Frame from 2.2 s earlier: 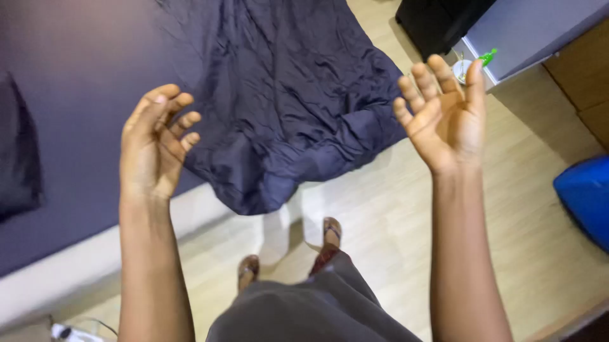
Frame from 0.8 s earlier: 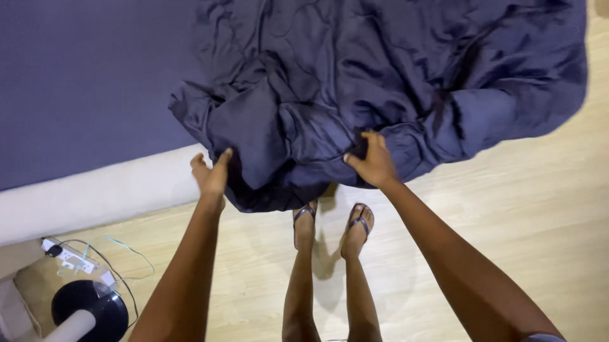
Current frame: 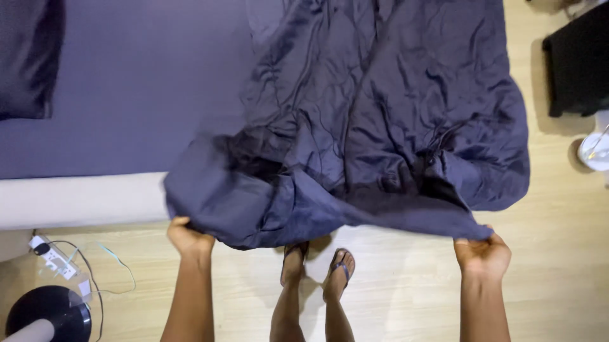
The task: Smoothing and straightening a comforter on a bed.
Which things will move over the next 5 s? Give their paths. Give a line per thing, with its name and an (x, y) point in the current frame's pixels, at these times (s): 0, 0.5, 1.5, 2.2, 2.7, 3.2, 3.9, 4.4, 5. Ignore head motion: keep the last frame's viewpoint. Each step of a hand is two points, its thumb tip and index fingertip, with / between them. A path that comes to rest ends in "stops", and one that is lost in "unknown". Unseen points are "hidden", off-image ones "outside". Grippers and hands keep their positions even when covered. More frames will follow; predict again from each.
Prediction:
left hand: (190, 215)/(193, 198) (24, 224)/(58, 168) unknown
right hand: (489, 233)/(484, 221) outside/(564, 209) outside/(591, 218) unknown

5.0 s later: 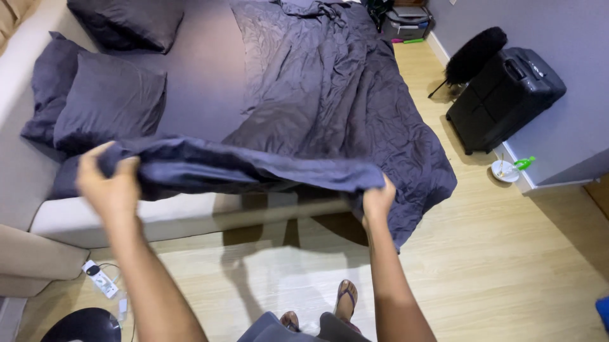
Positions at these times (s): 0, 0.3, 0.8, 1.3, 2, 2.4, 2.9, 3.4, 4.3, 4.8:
dark purple comforter: (328, 119) (334, 116) (338, 122) (339, 124) (350, 127) (346, 134) (366, 139) (378, 129) (381, 127) (378, 117)
left hand: (130, 158)/(102, 149) (309, 198)/(303, 148) (285, 166)/(290, 164) (204, 153)/(210, 149) (321, 185)/(327, 183) (334, 182)/(342, 182) (282, 160)/(293, 155) (382, 173)/(383, 162) (374, 149)/(366, 150) (450, 202)/(459, 192)
right hand: (366, 173)/(360, 169) (307, 154)/(311, 161) (326, 202)/(326, 188) (376, 176)/(373, 174) (337, 198)/(341, 190) (375, 210)/(376, 202) (491, 224)/(494, 221) (396, 169)/(400, 172) (449, 197)/(446, 188) (454, 195)/(457, 197)

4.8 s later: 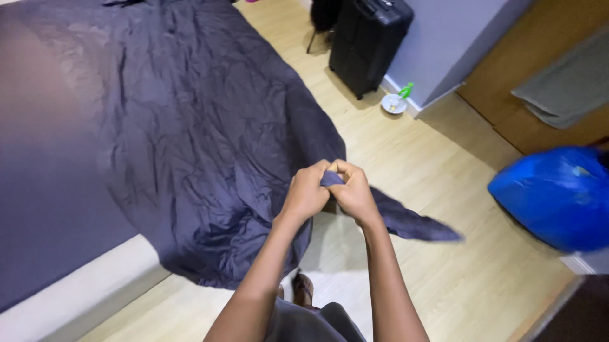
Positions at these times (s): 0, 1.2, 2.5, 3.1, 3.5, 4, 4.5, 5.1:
dark purple comforter: (214, 128) (197, 131) (280, 131) (271, 140) (278, 135) (279, 143) (274, 142) (260, 138)
left hand: (324, 185)/(329, 172) (285, 164)/(288, 165) (323, 197)/(322, 209) (341, 196)/(343, 195) (341, 200)/(340, 205) (344, 191)/(333, 208) (398, 212)/(373, 187) (370, 210)/(364, 216)
right hand: (324, 178)/(326, 180) (381, 174)/(363, 175) (406, 175)/(421, 184) (407, 179)/(404, 166) (404, 170)/(402, 168) (393, 166)/(398, 182) (398, 162)/(394, 178) (391, 192)/(391, 180)

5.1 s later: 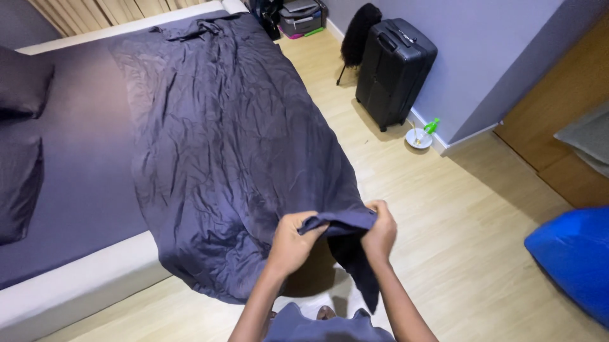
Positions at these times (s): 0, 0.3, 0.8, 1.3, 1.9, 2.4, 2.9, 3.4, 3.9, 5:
dark purple comforter: (238, 147) (238, 149) (238, 142) (236, 138) (238, 142) (240, 156) (233, 139) (235, 129) (233, 131) (251, 142)
left hand: (323, 224)/(317, 230) (287, 217)/(290, 211) (200, 202)/(202, 201) (185, 189)/(190, 193) (180, 185)/(191, 194) (135, 211)/(141, 203) (130, 186)/(145, 192) (177, 138)/(196, 148) (212, 118)/(226, 132) (170, 223)/(162, 206)
right hand: (367, 217)/(366, 205) (399, 228)/(400, 222) (411, 222)/(406, 209) (442, 188)/(424, 194) (452, 167)/(432, 173) (252, 317)/(257, 317) (332, 138)/(327, 150) (371, 32)/(366, 43) (353, 74)/(358, 76) unknown

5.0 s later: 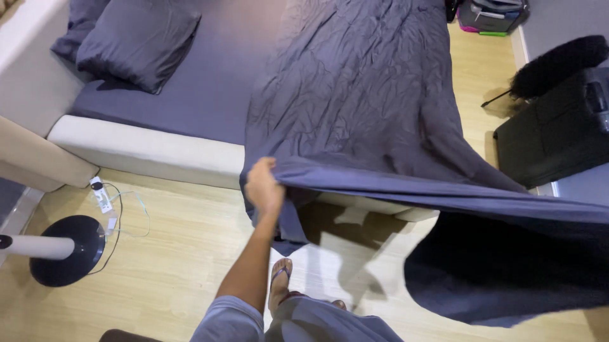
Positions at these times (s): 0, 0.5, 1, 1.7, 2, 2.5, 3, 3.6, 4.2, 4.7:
dark purple comforter: (366, 128) (364, 106) (367, 104) (357, 140) (327, 79) stops
left hand: (269, 181)/(271, 163) (185, 130)/(192, 132) (226, 127)/(212, 126) (251, 197)/(243, 200) (276, 173)/(279, 178) (290, 181)/(299, 184) (356, 218)/(364, 220) (491, 196)/(494, 198) (594, 151)/(599, 153) (582, 151)/(587, 150)

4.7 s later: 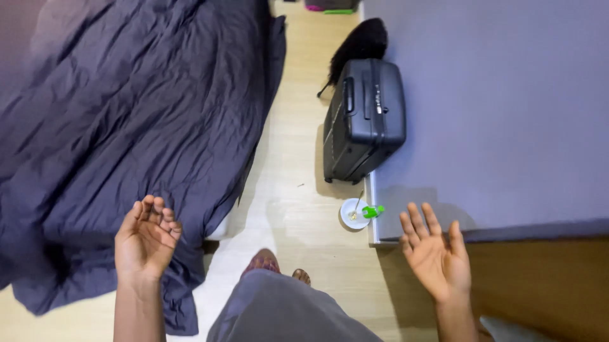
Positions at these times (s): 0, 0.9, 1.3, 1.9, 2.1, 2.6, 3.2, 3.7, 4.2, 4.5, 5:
left hand: (138, 205)/(150, 202) (147, 26)/(155, 25) outside outside outside outside outside outside outside outside outside
right hand: (456, 222)/(426, 206) (383, 44)/(371, 31) outside outside outside outside outside outside outside outside outside

